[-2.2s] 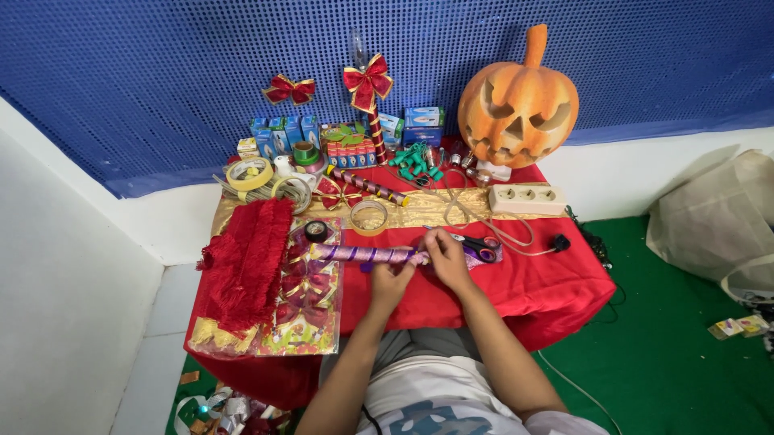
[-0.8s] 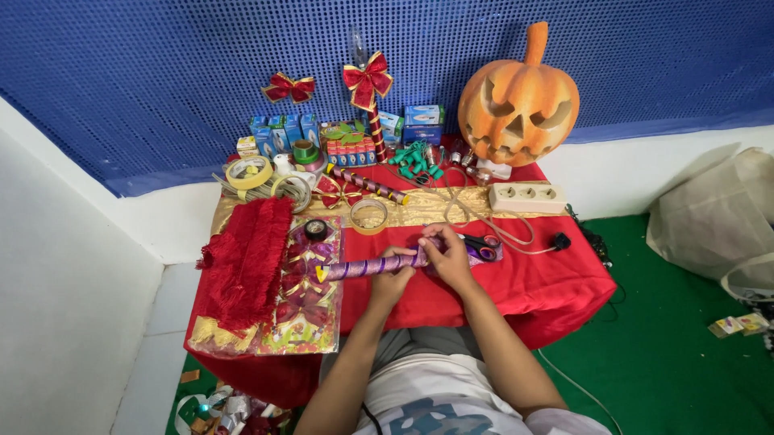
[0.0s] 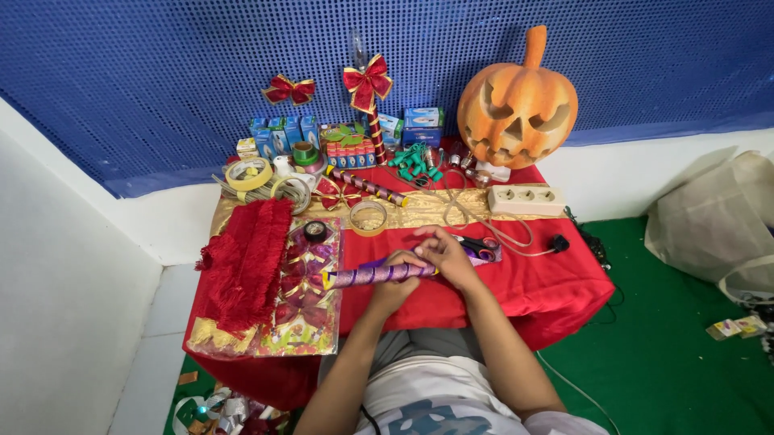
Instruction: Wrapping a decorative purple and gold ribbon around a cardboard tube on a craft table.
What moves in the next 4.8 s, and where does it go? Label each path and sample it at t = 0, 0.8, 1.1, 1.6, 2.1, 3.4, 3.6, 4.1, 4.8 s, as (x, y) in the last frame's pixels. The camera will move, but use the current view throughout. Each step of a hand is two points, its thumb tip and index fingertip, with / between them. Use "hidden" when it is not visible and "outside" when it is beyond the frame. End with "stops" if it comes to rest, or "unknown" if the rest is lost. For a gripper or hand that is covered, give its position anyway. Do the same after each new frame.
left hand: (416, 280)/(425, 268) (423, 269)/(410, 257) (418, 260)/(409, 259) (424, 268)/(414, 258) (430, 277)/(418, 261) (419, 283)/(411, 277) (421, 284)/(416, 280) (421, 285)/(415, 280) (416, 262)/(403, 250)
right hand: (417, 251)/(416, 231) (426, 239)/(442, 209) (425, 238)/(442, 210) (427, 237)/(446, 209) (422, 246)/(425, 223) (421, 245)/(418, 221) (419, 250)/(418, 223) (418, 252)/(413, 227) (431, 235)/(436, 210)

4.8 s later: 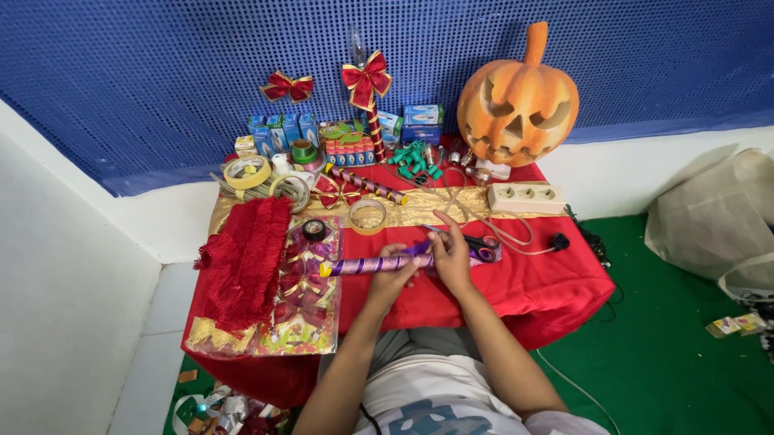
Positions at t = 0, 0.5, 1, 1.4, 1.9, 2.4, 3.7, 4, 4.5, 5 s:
purple ribbon-wrapped tube: (377, 265) (375, 257) (373, 260) (373, 261) (374, 263) (371, 263) (364, 252) (359, 255) stops
left hand: (415, 261)/(402, 248) (413, 256)/(397, 246) (413, 259)/(396, 247) (411, 261)/(395, 249) (411, 263)/(393, 246) (409, 263)/(390, 246) (421, 265)/(411, 256) (411, 258)/(406, 253) (408, 256)/(408, 258) (396, 250)/(397, 258)
right hand: (430, 234)/(436, 209) (426, 235)/(432, 210) (424, 238)/(427, 211) (423, 241)/(426, 211) (419, 243)/(427, 206) (418, 244)/(429, 206) (419, 239)/(427, 264) (430, 237)/(415, 242) (412, 253)/(415, 247) (411, 254)/(412, 250)

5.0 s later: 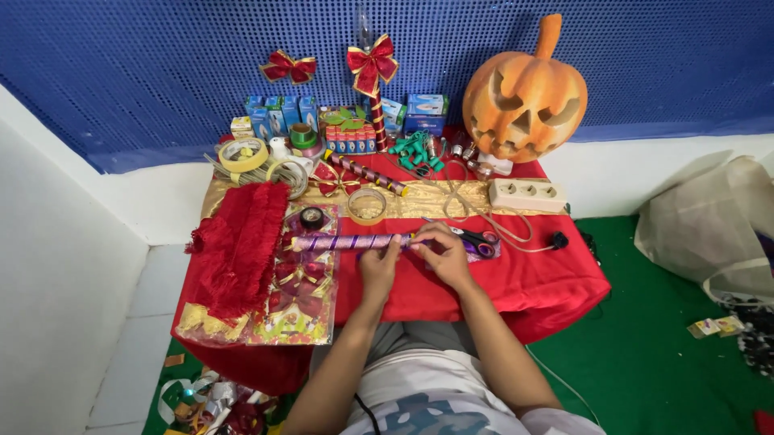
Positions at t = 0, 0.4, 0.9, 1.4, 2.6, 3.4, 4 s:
purple ribbon-wrapped tube: (353, 242) (352, 242) (363, 241) (360, 248) (357, 247) (357, 254) (361, 258)
left hand: (396, 241)/(395, 249) (395, 240)/(394, 247) (406, 246)/(405, 256) (403, 254)/(400, 247) (401, 257)/(394, 240) (406, 257)/(398, 243) (424, 254)/(409, 240)

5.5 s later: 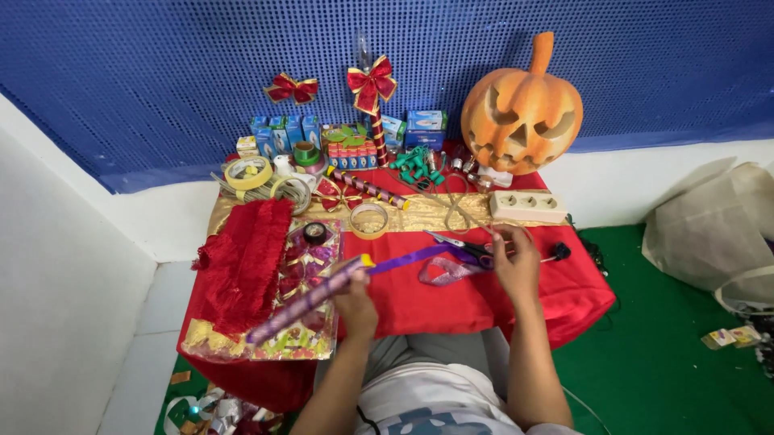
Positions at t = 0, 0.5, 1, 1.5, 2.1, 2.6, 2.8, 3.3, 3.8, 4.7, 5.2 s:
purple ribbon-wrapped tube: (311, 300) (181, 370) (198, 362) (249, 325) (307, 319) (333, 342) (350, 335) (358, 318) (357, 292) stops
yellowish tape roll: (369, 220) (369, 220) (362, 230) (374, 259) (379, 277) (373, 302) (386, 303) (389, 303) stops
left hand: (362, 267)/(360, 270) (256, 311)/(250, 308) (282, 306)/(274, 307) (332, 316)/(329, 304) (377, 336)/(378, 320) (402, 340)/(395, 334) (411, 345)/(406, 335) (414, 341)/(406, 330) stops
right hand: (496, 236)/(495, 228) (394, 249)/(391, 235) (376, 243)/(374, 243) (401, 277)/(395, 271) (401, 306)/(383, 292) (416, 284)/(405, 273) (410, 290)/(401, 286) (407, 291)/(410, 293) (412, 289)/(409, 286) (482, 262)/(477, 249) (482, 269)/(477, 256)

